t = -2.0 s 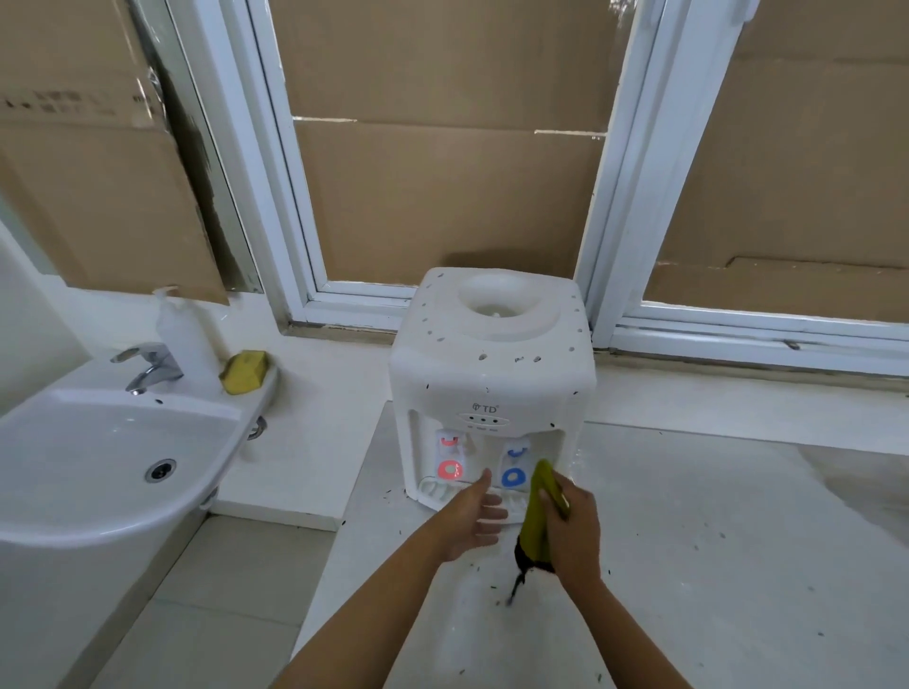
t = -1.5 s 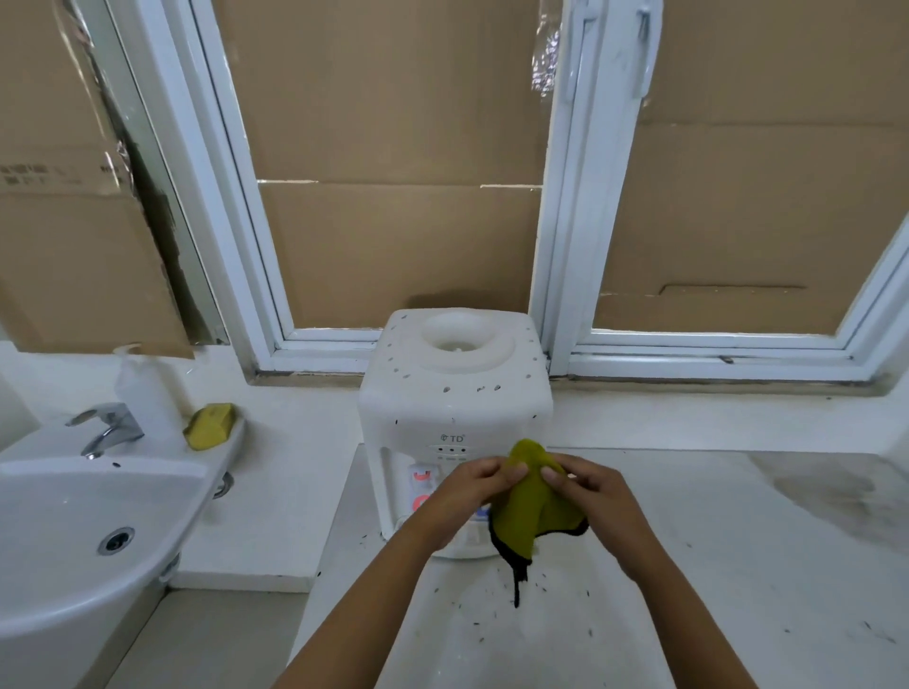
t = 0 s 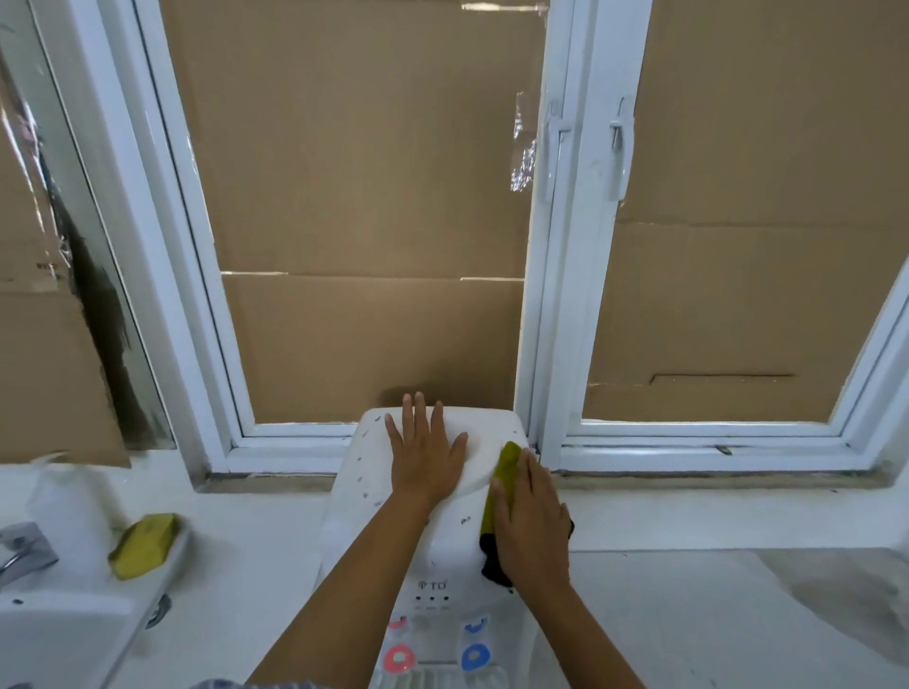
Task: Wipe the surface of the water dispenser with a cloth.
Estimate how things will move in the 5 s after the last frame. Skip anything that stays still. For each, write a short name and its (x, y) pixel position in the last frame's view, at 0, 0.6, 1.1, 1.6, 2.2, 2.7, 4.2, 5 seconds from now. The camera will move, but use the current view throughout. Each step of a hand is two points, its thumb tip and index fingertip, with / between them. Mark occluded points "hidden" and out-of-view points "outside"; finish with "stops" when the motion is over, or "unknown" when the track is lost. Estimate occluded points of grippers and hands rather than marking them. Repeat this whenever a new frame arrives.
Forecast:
yellow-green cloth with black trim: (498, 504) (508, 437) (504, 517) (505, 443) (518, 488) (520, 511) (493, 528) (445, 533)
left hand: (461, 429)/(435, 397) (461, 429)/(435, 403) (460, 432)/(437, 401) (458, 432)/(438, 402) (459, 432)/(440, 403) (455, 432)/(437, 407) (437, 445)/(445, 407) (430, 430)/(441, 407)
right hand: (502, 477)/(526, 449) (501, 405)/(501, 398) (510, 485)/(515, 450) (496, 412)/(487, 402) (517, 450)/(531, 431) (522, 468)/(524, 443) (481, 519)/(512, 494) (416, 521)/(453, 492)

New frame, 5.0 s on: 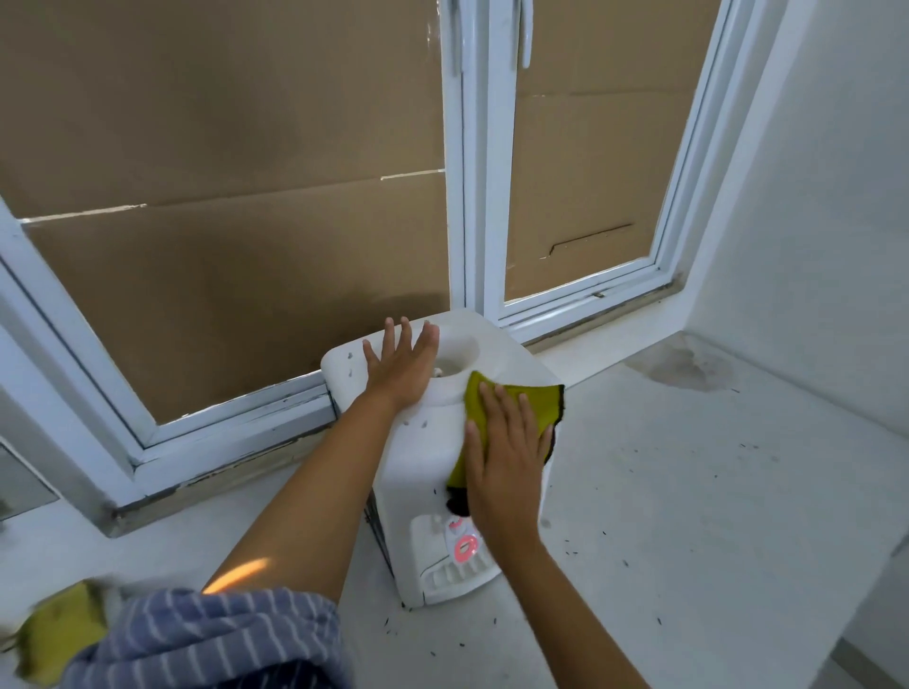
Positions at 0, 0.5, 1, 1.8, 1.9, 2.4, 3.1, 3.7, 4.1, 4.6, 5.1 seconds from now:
yellow-green cloth with black trim: (504, 419) (458, 438) (522, 391) (521, 396) (518, 392) (522, 378) (482, 441) (507, 367) (520, 377) (506, 370) (462, 325)
left hand: (432, 342)/(424, 319) (407, 321)/(385, 313) (427, 330)/(427, 327) (430, 330)/(422, 321) (428, 331)/(421, 321) (433, 328)/(413, 324) (430, 333)/(421, 322) (432, 350)/(421, 323) (436, 330)/(384, 323) (427, 333)/(373, 323) (422, 334)/(371, 326)
right hand: (477, 420)/(490, 385) (404, 451)/(411, 414) (518, 370)/(511, 352) (514, 384)/(506, 367) (513, 365)/(509, 349) (533, 339)/(523, 348) (457, 444)/(480, 407) (496, 324)/(492, 317) (512, 337)/(508, 325) (494, 330)/(476, 317) (440, 300)/(433, 318)

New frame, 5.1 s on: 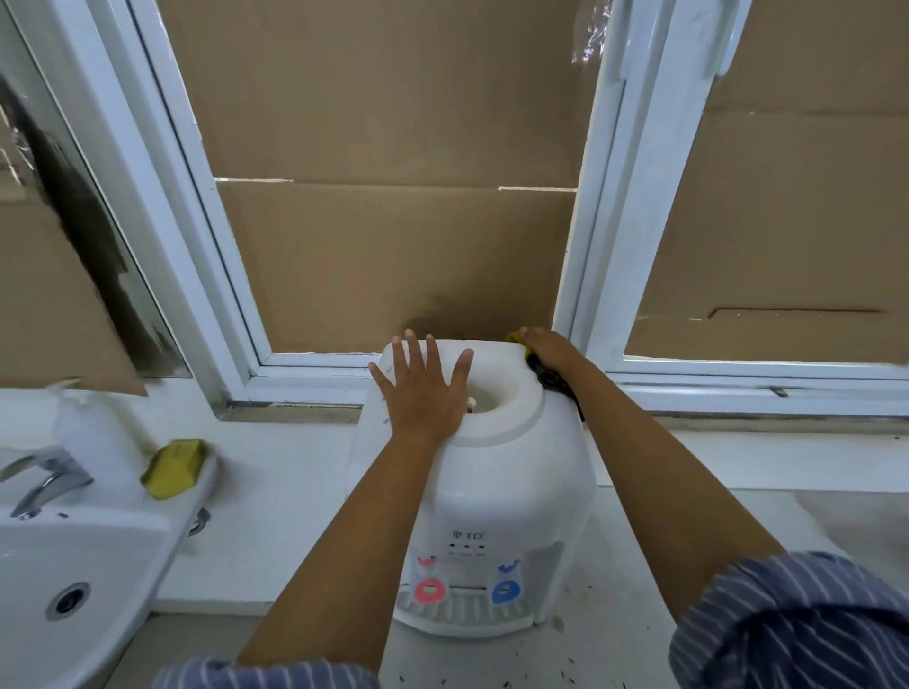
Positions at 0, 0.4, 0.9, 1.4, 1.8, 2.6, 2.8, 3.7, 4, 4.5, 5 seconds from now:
yellow-green cloth with black trim: (537, 364) (552, 407) (558, 508) (606, 588) (498, 582) (201, 522) (191, 503) (340, 449) (365, 442) (397, 355) (417, 337)
left hand: (464, 359)/(427, 333) (461, 360)/(427, 335) (455, 370)/(430, 339) (394, 401)/(381, 369) (350, 510)/(373, 482) (168, 528)/(230, 480) (105, 532)/(201, 475) (378, 413)/(387, 408) (420, 414)/(401, 419) (407, 351)/(403, 336) (421, 330)/(422, 356)
right hand: (521, 329)/(509, 345) (548, 364)/(561, 347) (595, 475)/(596, 439) (648, 546)/(623, 526) (520, 507)/(497, 488) (200, 439)/(210, 441) (221, 420)/(224, 424) (457, 407)/(466, 393) (456, 416)/(472, 398) (448, 417)/(467, 399) (448, 415)/(461, 408)

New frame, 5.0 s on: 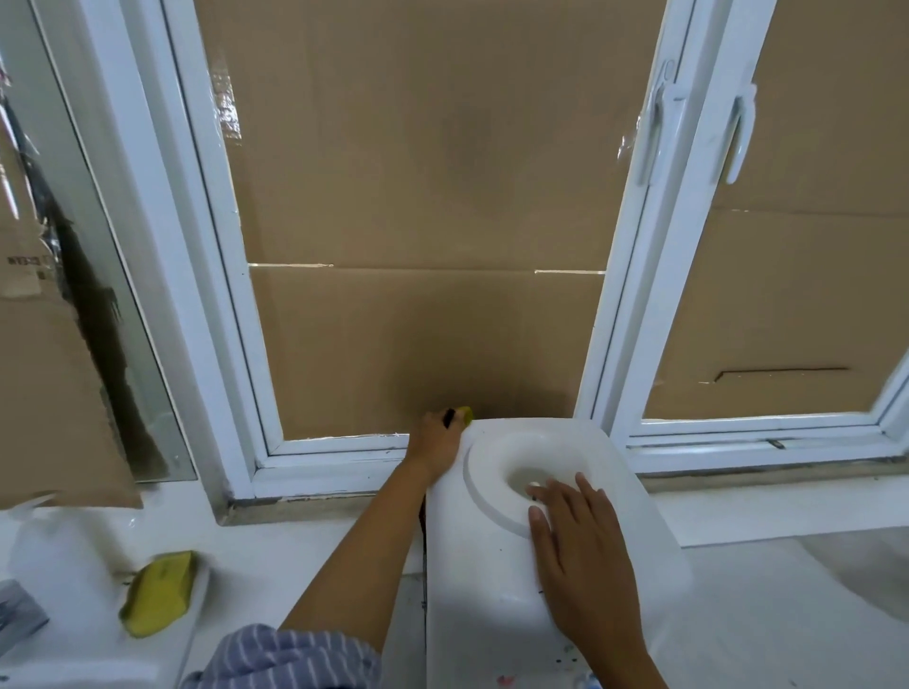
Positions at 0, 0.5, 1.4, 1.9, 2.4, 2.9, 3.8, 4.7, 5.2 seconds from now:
yellow-green cloth with black trim: (459, 418) (449, 435) (478, 410) (456, 432) (452, 490) (451, 425) (469, 587) (434, 616) (458, 605)
left hand: (465, 410)/(463, 436) (473, 433)/(480, 414) (487, 402)/(475, 425) (463, 443)/(465, 422) (468, 513)/(459, 472) (461, 427)/(452, 411) (544, 603)/(517, 532) (469, 567)/(435, 539) (513, 562)/(479, 532)
right hand: (537, 508)/(533, 496) (539, 512)/(531, 498) (542, 502)/(531, 497) (540, 513)/(536, 500) (540, 514)/(536, 500) (541, 511)/(535, 500) (619, 497)/(552, 474) (658, 528)/(617, 498) (609, 562)/(606, 505)

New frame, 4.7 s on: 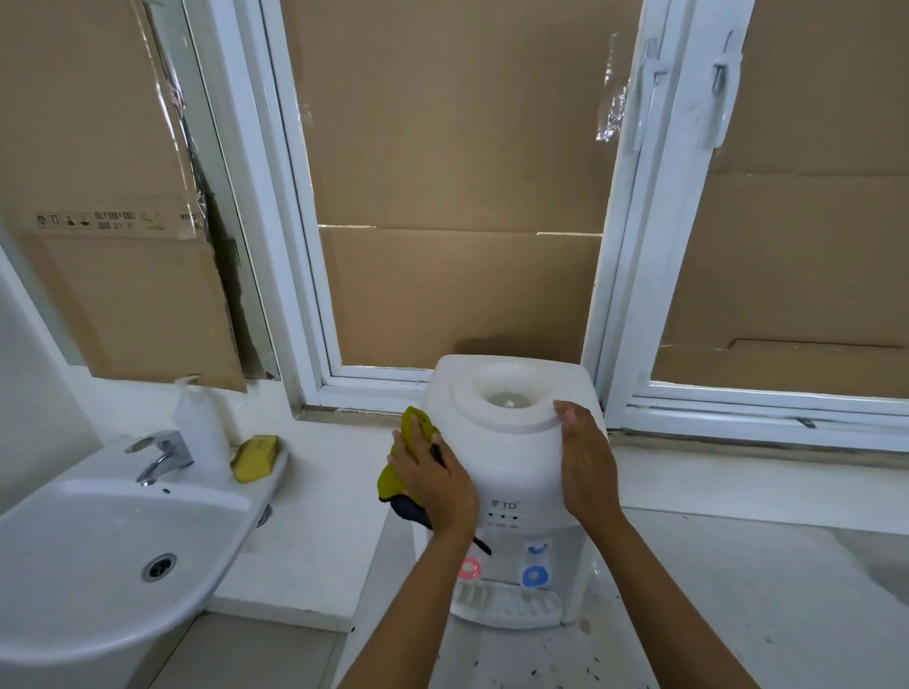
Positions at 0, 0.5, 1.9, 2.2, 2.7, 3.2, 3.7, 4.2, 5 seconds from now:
yellow-green cloth with black trim: (405, 466) (422, 461) (417, 403) (399, 420) (415, 426) (428, 400) (449, 352) (419, 362) (436, 447)
left hand: (432, 436)/(416, 420) (466, 439)/(448, 419) (415, 394)/(436, 410) (421, 425)/(424, 399) (463, 429)/(445, 396) (453, 384)/(448, 370) (442, 353)/(452, 346) (416, 365)/(429, 351) (438, 447)/(455, 448)
right hand: (570, 420)/(555, 405) (533, 445)/(549, 413) (421, 431)/(425, 454) (446, 440)/(443, 424) (488, 451)/(488, 436) (485, 449)/(486, 437) (472, 442)/(475, 432) stops

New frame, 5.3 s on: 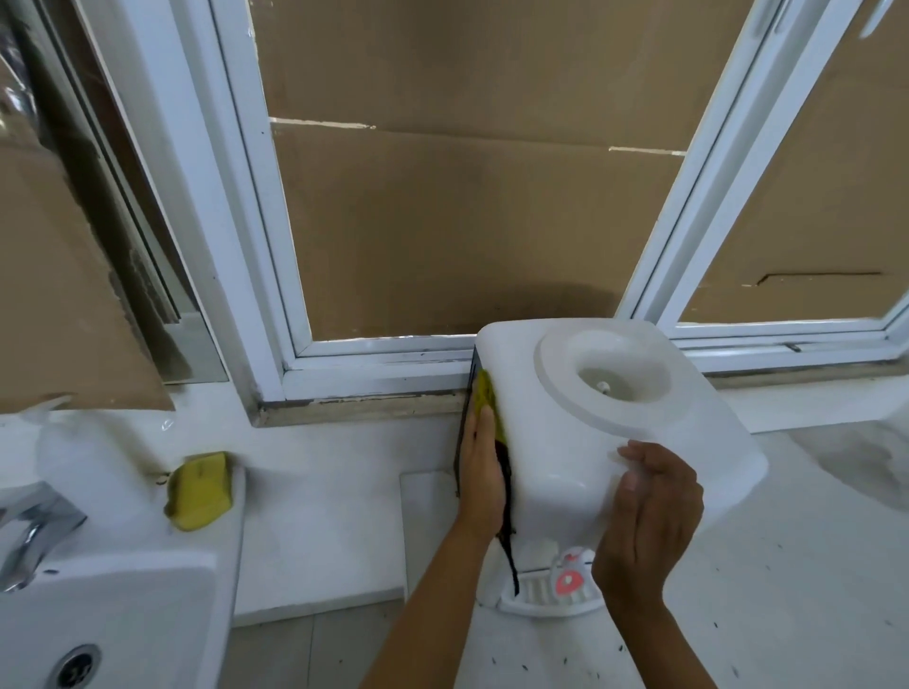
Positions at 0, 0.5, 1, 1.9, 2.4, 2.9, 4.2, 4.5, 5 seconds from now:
yellow-green cloth with black trim: (487, 412) (485, 480) (494, 451) (475, 510) (475, 371) (464, 514) (482, 497) (473, 533) (459, 575)
left hand: (491, 407)/(489, 384) (494, 476)/(487, 456) (496, 446)/(493, 419) (482, 506)/(485, 493) (482, 376)/(477, 357) (472, 503)/(479, 497) (477, 497)/(479, 479) (469, 527)/(476, 521) (432, 565)/(458, 561)
right hand: (639, 474)/(629, 453) (637, 477)/(626, 458) (630, 482)/(623, 462) (600, 518)/(605, 495) (588, 510)/(600, 470) (589, 512)/(601, 473) (624, 523)/(607, 473) (615, 527)/(605, 472) (628, 535)/(609, 477)

